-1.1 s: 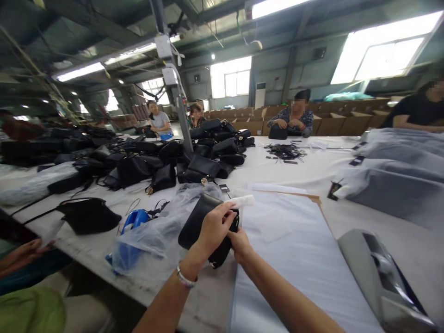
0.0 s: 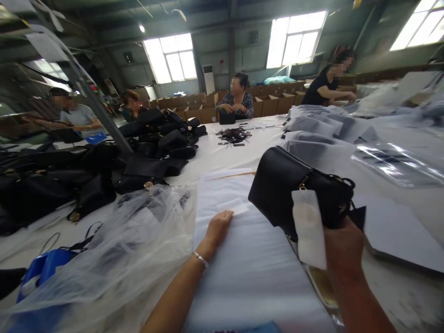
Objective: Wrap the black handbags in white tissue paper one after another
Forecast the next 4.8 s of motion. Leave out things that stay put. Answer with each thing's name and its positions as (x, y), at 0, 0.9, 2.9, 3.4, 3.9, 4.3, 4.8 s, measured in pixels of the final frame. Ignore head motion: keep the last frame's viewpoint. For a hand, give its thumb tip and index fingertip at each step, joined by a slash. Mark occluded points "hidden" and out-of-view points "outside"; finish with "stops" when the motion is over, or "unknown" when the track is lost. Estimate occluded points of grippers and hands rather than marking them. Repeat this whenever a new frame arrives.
black handbag with tag: (298, 192) (228, 237) hidden hidden (262, 296) (244, 277) (241, 282)
small white paper slip: (241, 211) hidden (104, 246) (87, 294) (82, 313) stops
left hand: (232, 219)/(236, 213) (205, 285)/(205, 257) (93, 240)/(82, 231) (77, 286)/(81, 281) (92, 303)/(93, 291) (226, 292)/(214, 264) (217, 270)/(204, 239)
right hand: (305, 213)/(311, 207) (256, 246)/(233, 232) unknown

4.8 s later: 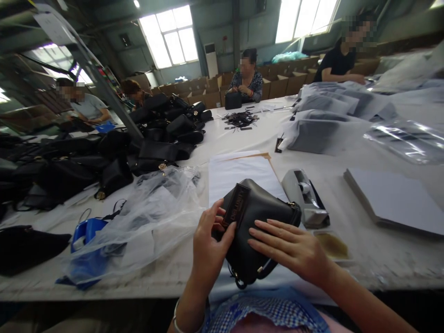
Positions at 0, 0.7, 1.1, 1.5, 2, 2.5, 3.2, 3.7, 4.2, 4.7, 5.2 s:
black handbag with tag: (255, 229) (236, 201) (241, 205) (247, 201) (247, 201) (248, 201) (250, 206) stops
large white tissue sheet: (239, 176) (239, 176) (239, 176) (239, 176) (239, 176) (239, 176) (239, 176) (230, 145) (253, 133) (279, 125) (263, 127)
left hand: (234, 223)/(222, 200) (211, 249)/(208, 216) (222, 247)/(222, 221) (216, 233)/(221, 216) (248, 224)/(245, 203) (246, 224)/(245, 204) (241, 228)/(243, 205) (242, 223)/(242, 206) (231, 168)/(233, 158) (249, 158)/(243, 166) (241, 148)/(237, 149)
right hand: (271, 248)/(252, 244) (253, 219)/(233, 211) (260, 216)/(244, 208) (257, 217)/(243, 211) (292, 228)/(284, 218) (317, 254)/(323, 242) (254, 161)/(255, 161) (249, 159)/(248, 161) (262, 168)/(258, 168) (265, 169)/(261, 168) (270, 180)/(265, 179)

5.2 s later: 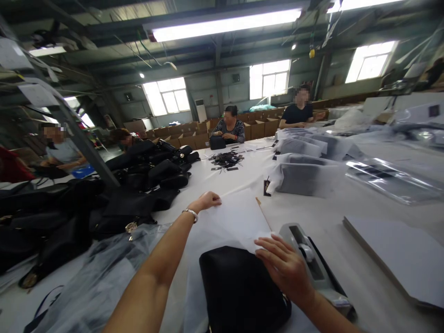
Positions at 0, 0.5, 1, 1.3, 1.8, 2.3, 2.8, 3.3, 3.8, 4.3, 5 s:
black handbag with tag: (241, 291) (241, 291) (241, 291) (241, 291) (241, 291) (249, 306) (253, 331) (245, 318) (250, 316) (250, 314) (253, 329)
large white tissue sheet: (232, 231) (236, 233) (242, 260) (241, 265) (244, 264) (247, 269) (247, 282) (244, 279) (246, 280) stops
left hand: (226, 201)/(222, 200) (212, 232)/(216, 228) (219, 304)/(226, 298) (216, 315)/(225, 306) (216, 312)/(223, 304) (214, 329)/(220, 323) outside outside outside outside outside
right hand: (263, 253)/(255, 253) (267, 253)/(262, 240) (266, 285)/(250, 283) (269, 299)/(254, 296) (297, 321)/(295, 301) outside/(280, 294) outside outside/(251, 332) outside outside outside

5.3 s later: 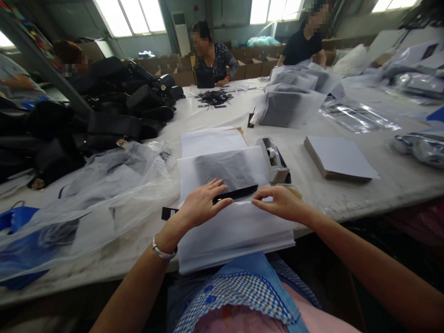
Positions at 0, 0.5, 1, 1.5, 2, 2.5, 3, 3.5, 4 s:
left hand: (232, 201)/(229, 188) (222, 201)/(226, 198) (228, 203)/(229, 187) (204, 216)/(203, 195) (194, 218)/(203, 202) (217, 231)/(213, 223) (215, 236)/(210, 221) (199, 219)/(201, 216) (176, 186)/(169, 175)
right hand: (254, 202)/(253, 205) (240, 206)/(239, 186) (243, 181)/(234, 180) (239, 178)/(231, 173) (238, 177)/(231, 174) (238, 178)/(231, 175) (239, 179)/(232, 175) (238, 178)/(232, 174) (235, 177)/(231, 172)

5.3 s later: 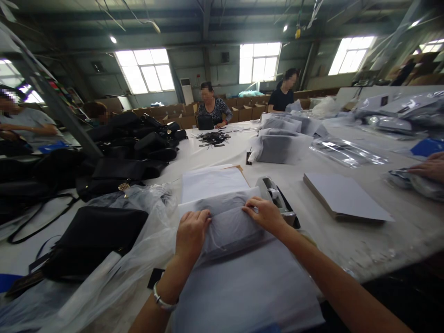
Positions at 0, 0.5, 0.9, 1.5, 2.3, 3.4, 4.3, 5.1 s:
strip of clear tape: hidden hidden (281, 205) (291, 230) (277, 215) (240, 208) stops
left hand: (208, 219)/(210, 214) (228, 236)/(235, 225) (234, 240)/(235, 225) stops
right hand: (244, 207)/(246, 209) (277, 197)/(274, 191) (281, 203)/(280, 205) (297, 226)/(293, 227) (289, 215)/(280, 216) (279, 200)/(280, 202) (299, 217)/(293, 215) (319, 221)/(305, 218)

